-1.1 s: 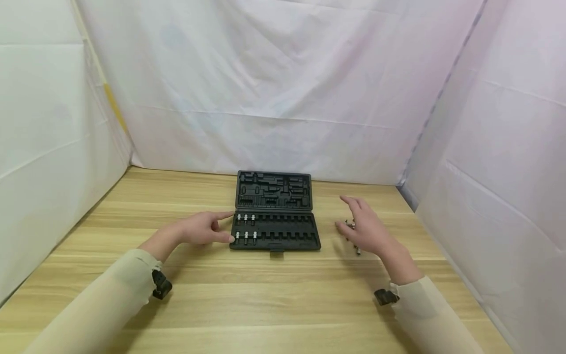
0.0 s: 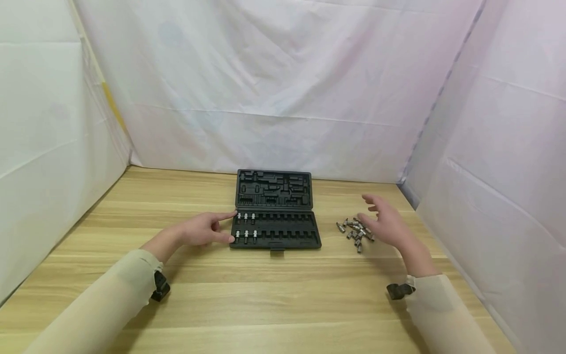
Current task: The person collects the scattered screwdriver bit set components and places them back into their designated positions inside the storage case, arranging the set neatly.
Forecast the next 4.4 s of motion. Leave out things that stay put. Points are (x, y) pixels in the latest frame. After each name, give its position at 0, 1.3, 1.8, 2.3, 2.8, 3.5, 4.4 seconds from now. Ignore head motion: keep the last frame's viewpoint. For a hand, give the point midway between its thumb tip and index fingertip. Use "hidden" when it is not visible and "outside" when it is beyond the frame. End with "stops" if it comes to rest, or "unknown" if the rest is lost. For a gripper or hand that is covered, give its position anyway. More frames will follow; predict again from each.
silver socket screwdriver bit: (359, 248) (359, 248) (358, 248) (348, 237) (340, 226) (319, 211) (279, 210)
right hand: (363, 206) (365, 249) (360, 254) (353, 243) (343, 227) (321, 211) (278, 208)

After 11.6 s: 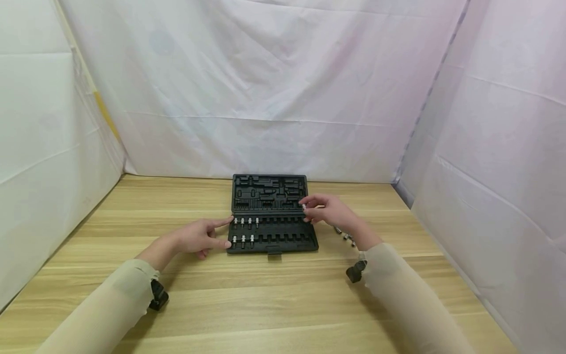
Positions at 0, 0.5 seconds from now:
silver socket screwdriver bit: (304, 208) (285, 210)
right hand: (303, 207) (283, 209)

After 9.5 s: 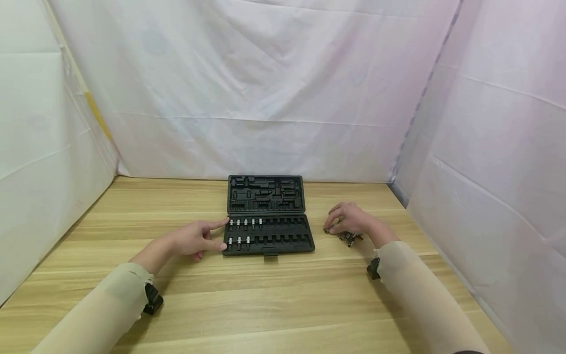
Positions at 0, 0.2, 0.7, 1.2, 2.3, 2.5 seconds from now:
silver socket screwdriver bit: (328, 230) (327, 229) (324, 221) (317, 212) (276, 215) (270, 216)
right hand: (330, 232) (328, 231) (324, 222) (317, 214) (274, 216) (270, 217)

